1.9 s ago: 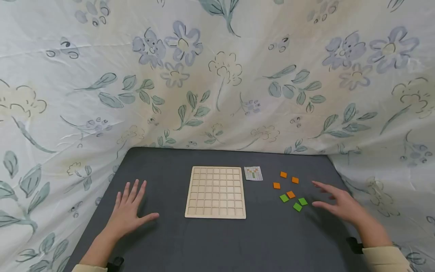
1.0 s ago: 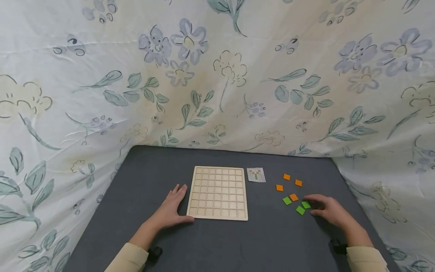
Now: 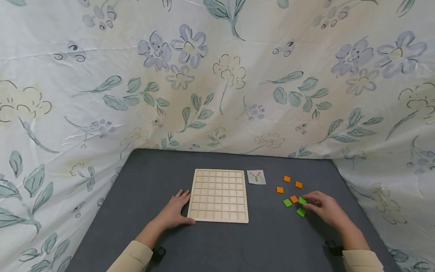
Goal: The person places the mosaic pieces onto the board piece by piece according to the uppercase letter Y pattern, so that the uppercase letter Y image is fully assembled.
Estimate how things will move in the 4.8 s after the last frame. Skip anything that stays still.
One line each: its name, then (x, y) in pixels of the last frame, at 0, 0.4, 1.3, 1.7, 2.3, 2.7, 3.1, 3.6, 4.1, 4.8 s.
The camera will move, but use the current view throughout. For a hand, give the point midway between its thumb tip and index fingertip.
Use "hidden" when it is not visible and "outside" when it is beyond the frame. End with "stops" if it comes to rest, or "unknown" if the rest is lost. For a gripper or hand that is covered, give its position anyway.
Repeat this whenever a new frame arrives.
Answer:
green square mosaic tile: (302, 201) (293, 198) (265, 192) (254, 193) (241, 195) (233, 197) (226, 201) (220, 208) stops
right hand: (304, 204) (294, 200) (267, 195) (256, 195) (242, 197) (235, 199) (226, 203) (221, 210) (217, 211) (229, 201)

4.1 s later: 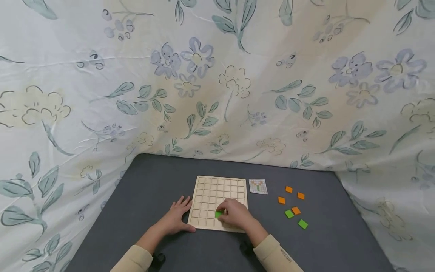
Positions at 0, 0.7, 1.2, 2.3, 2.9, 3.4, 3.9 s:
right hand: (219, 217) (231, 207) (252, 207) (298, 213) (306, 221) (301, 225) (304, 228)

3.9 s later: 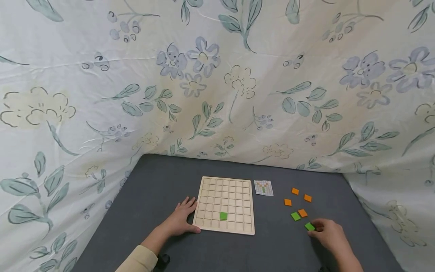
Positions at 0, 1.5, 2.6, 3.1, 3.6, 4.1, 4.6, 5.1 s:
green square mosaic tile: (310, 227) (277, 209) (249, 204) (240, 204) (230, 204) (226, 207) stops
right hand: (311, 232) (279, 212) (251, 206) (241, 206) (230, 206) (226, 209) (223, 209) (230, 199)

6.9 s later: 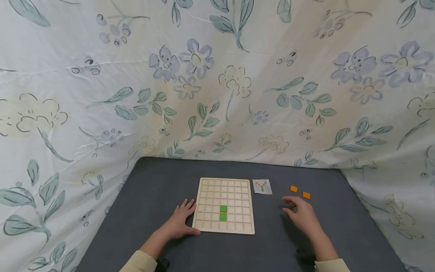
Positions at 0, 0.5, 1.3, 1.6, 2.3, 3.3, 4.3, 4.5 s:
green square mosaic tile: (295, 213) (295, 213) (289, 213) (283, 208) (264, 202) (250, 197) (236, 196) (233, 194)
right hand: (285, 205) (297, 213) (292, 216) (285, 211) (266, 204) (251, 200) (237, 198) (233, 196)

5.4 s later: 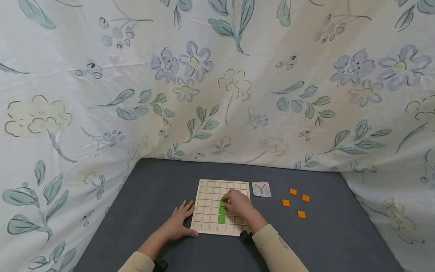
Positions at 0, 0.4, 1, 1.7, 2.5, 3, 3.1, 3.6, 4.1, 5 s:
orange square mosaic tile: (301, 215) (301, 215) (301, 215) (301, 215) (301, 215) (301, 215) (301, 215) (301, 215) (296, 205) (268, 195)
right hand: (223, 204) (221, 201) (231, 200) (248, 194) (265, 193) (279, 196) (282, 198) (294, 203) (294, 206) (268, 196)

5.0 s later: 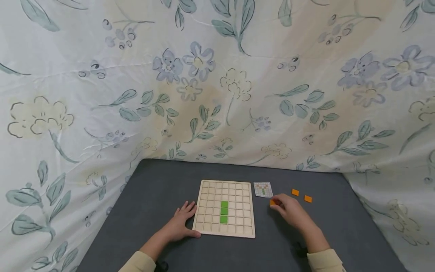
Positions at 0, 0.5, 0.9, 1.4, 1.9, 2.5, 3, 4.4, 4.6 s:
orange square mosaic tile: (273, 202) (259, 197) (249, 198) (241, 196) (235, 189) (218, 194) (212, 191) (207, 194) (207, 194)
right hand: (273, 205) (259, 200) (249, 200) (241, 199) (234, 191) (218, 195) (211, 193) (215, 189) (216, 191)

